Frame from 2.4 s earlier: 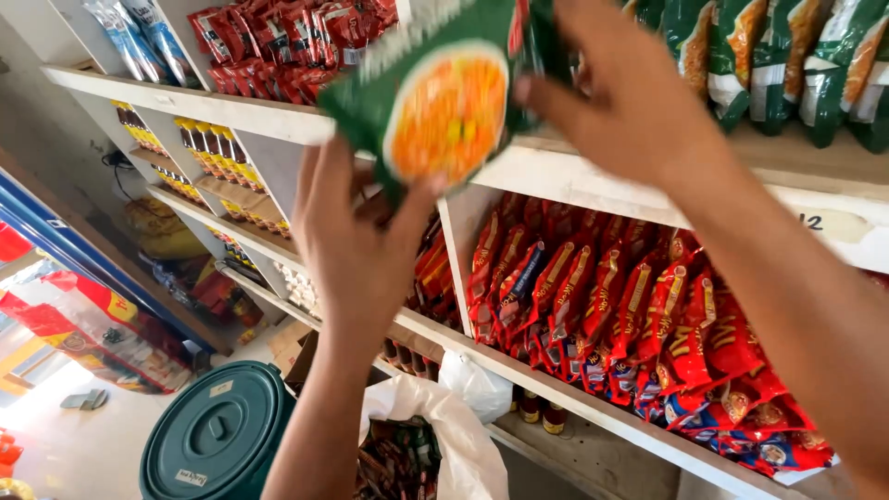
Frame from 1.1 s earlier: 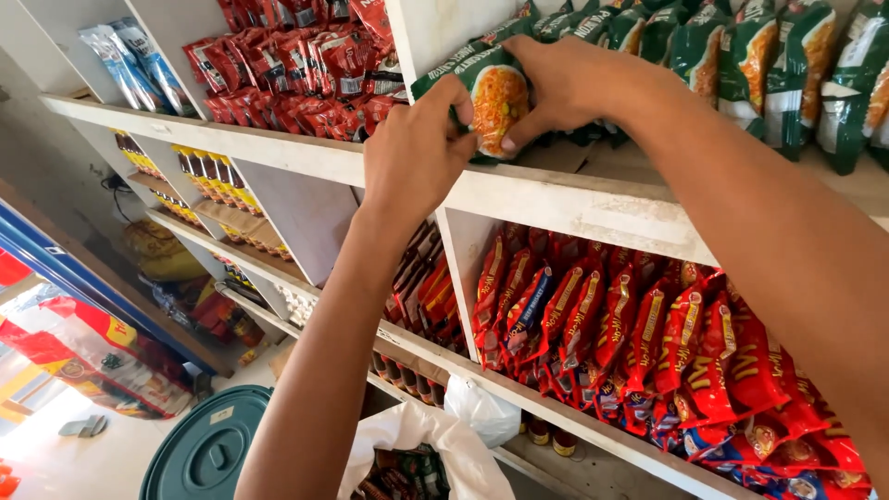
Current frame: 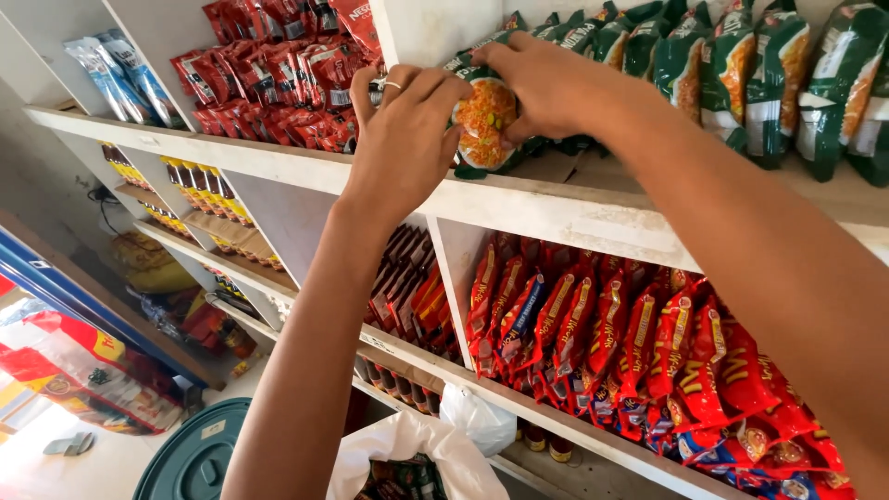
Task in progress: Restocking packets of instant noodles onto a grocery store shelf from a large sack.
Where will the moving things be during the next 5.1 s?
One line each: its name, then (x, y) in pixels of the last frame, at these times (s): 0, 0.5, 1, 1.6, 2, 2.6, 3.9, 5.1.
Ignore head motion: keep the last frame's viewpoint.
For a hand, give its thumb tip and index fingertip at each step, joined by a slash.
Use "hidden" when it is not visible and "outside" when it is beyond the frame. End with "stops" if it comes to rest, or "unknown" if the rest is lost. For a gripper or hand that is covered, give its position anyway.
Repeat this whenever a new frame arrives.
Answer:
left hand: (444, 129)/(464, 94) (455, 154)/(464, 97) (437, 154)/(461, 97) (444, 152)/(461, 88) (442, 142)/(457, 84) (467, 142)/(481, 91) (453, 147)/(466, 94) (370, 497)/(377, 486)
right hand: (517, 147)/(480, 52) (506, 156)/(474, 48) (485, 170)/(474, 45) (485, 162)/(473, 47) (510, 106)/(487, 22) (553, 130)/(536, 123) (504, 153)/(525, 92) (462, 345)/(458, 340)

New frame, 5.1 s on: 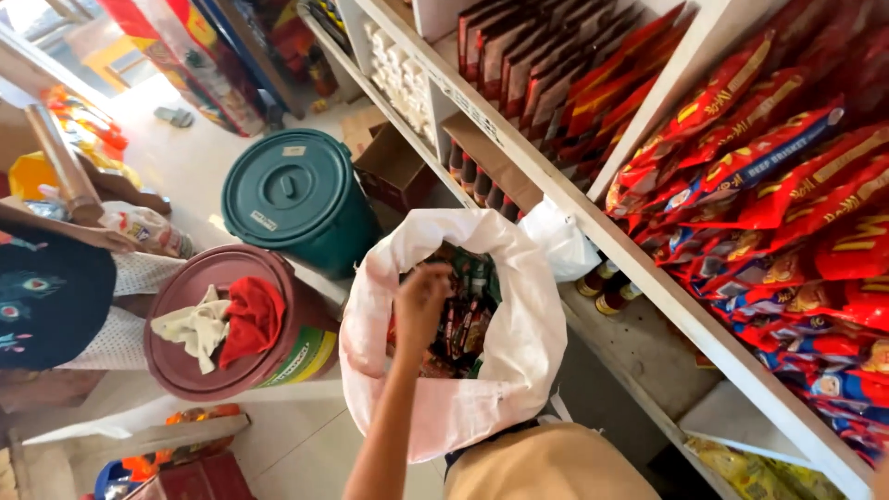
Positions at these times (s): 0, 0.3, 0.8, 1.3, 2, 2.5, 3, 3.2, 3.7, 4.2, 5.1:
green Pancit Canton noodle packet: hidden hidden hidden (467, 260) (527, 345) (562, 364) (581, 360) (587, 364) (617, 342) (622, 342) (684, 339)
left hand: (443, 281)/(453, 275) (483, 303)/(486, 288) (483, 268)/(475, 242) (482, 278)/(467, 270) (509, 318)/(512, 322) (552, 331)/(559, 334) (569, 337)/(575, 326) (580, 338)/(581, 338) (546, 311)/(584, 315) (567, 298)/(575, 326) (611, 321)/(627, 314)
right hand: (704, 167)/(710, 156) (552, 317)/(550, 315) (526, 379)/(520, 370) (522, 365)/(519, 355) (539, 361)/(536, 356) (601, 345)/(596, 331) (603, 363)/(604, 329) (609, 355)/(604, 355) (682, 336)/(679, 338) (711, 335)/(692, 344) (793, 343)/(762, 332)

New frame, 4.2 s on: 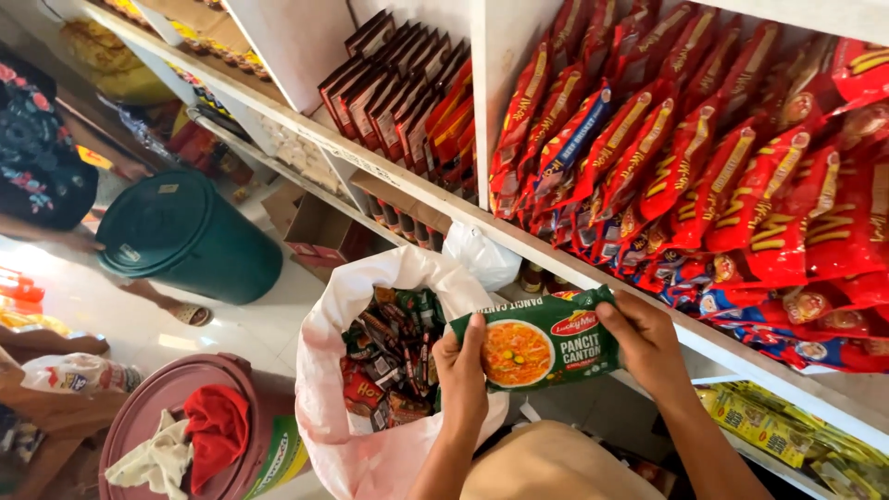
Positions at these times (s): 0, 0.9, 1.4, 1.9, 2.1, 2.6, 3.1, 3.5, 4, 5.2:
green Pancit Canton noodle packet: (536, 343) (588, 319) (590, 302) (618, 280) (600, 205) hidden outside outside outside outside
left hand: (475, 322)/(492, 343) (520, 328)/(533, 316) (507, 302)/(521, 299) (547, 310)/(545, 286) (529, 268)/(510, 235) outside outside outside outside outside
right hand: (603, 310)/(595, 323) (663, 293)/(641, 292) (665, 283)/(650, 292) (696, 245)/(688, 249) (755, 231)/(794, 186) outside outside outside outside outside

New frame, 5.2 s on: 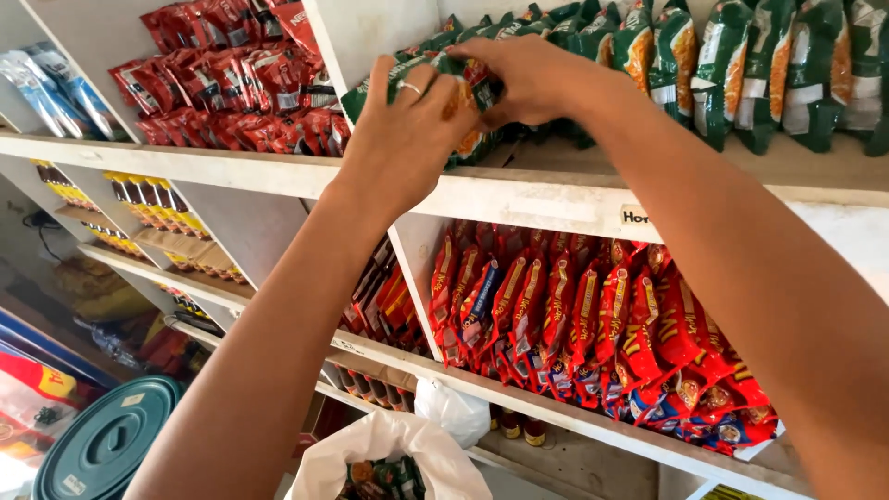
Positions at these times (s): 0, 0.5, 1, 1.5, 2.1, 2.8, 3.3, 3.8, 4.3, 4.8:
green Pancit Canton noodle packet: (465, 106) (453, 119) (446, 120) (449, 118) (441, 120) (445, 137) stops
left hand: (436, 125)/(455, 110) (441, 139)/(453, 135) (426, 153)/(435, 108) (429, 135)/(427, 80) (428, 71)/(429, 32) (462, 62)/(432, 15) (420, 343)/(417, 327) (410, 484)/(411, 460) outside/(422, 475) (420, 476)/(420, 472)
right hand: (494, 128)/(456, 50) (480, 97)/(439, 59) (478, 91)/(434, 48) (478, 111)/(459, 68) (486, 130)/(489, 117) (509, 148)/(502, 151) (512, 174)/(505, 158) (552, 239)/(542, 213) (592, 250)/(585, 222) unknown

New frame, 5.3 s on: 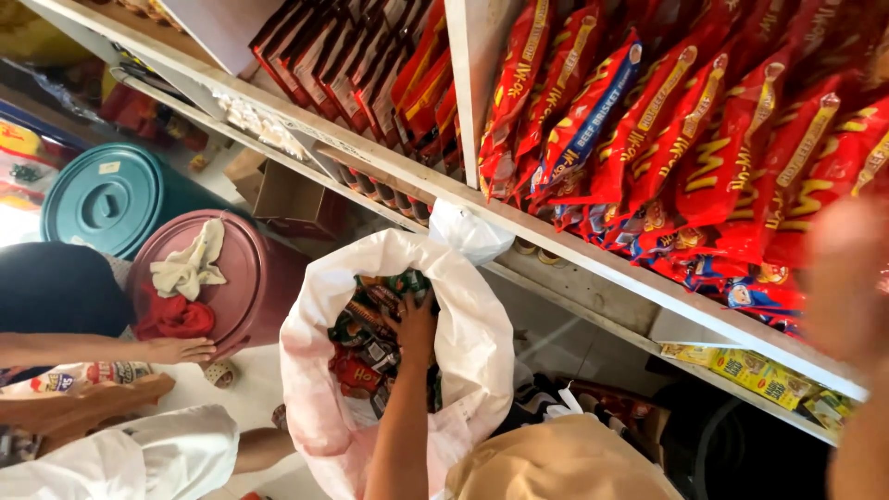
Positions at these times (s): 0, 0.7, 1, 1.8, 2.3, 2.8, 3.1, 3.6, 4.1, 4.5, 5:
green Pancit Canton noodle packet: hidden hidden (417, 319) (553, 346) (625, 338) (659, 367) (662, 383) (681, 380) (676, 356) (681, 328) (669, 352)
left hand: (442, 312)/(431, 290) (432, 312)/(423, 299) (411, 339)/(407, 341) (490, 326)/(496, 336) (547, 310)/(554, 325) (560, 327)/(559, 316) (563, 330)/(551, 338) (548, 308)/(569, 307) (595, 361)/(601, 340) (609, 346)/(606, 327) (609, 371)/(598, 341)
right hand: (787, 248)/(790, 247) (494, 406)/(467, 388) (483, 395)/(459, 366) (613, 317)/(599, 316) (709, 306)/(694, 321) (770, 363)/(763, 357) (776, 376)/(770, 372) (794, 353)/(764, 363) (823, 354)/(771, 333) (799, 335)/(790, 343) (721, 368)/(719, 341)

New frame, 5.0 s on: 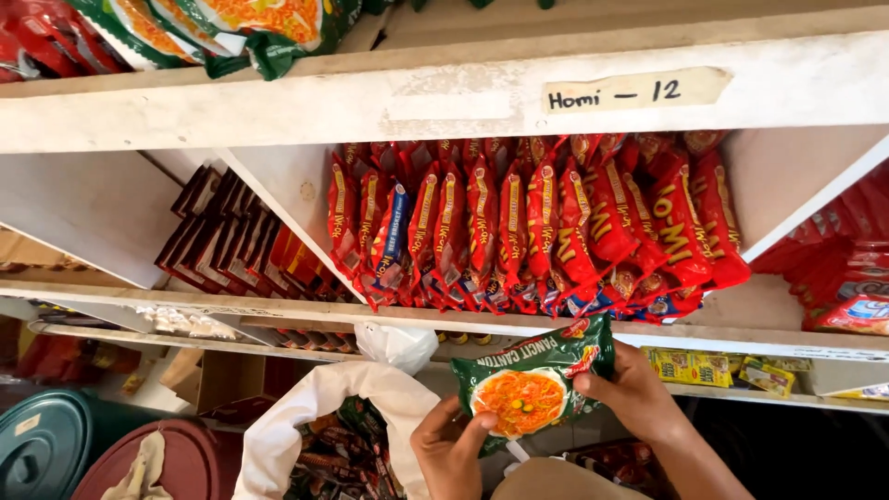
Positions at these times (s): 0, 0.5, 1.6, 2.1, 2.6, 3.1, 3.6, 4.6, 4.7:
green Pancit Canton noodle packet: (535, 385) (516, 369) outside outside outside outside outside outside outside
left hand: (492, 418)/(478, 395) (487, 414)/(483, 400) outside (321, 9)/outside (328, 34)/outside outside outside (390, 21)/outside (392, 24)/outside
right hand: (577, 384)/(571, 361) (571, 354)/(566, 313) outside outside (387, 4)/outside outside outside (467, 21)/(430, 34) (476, 18)/(429, 32)

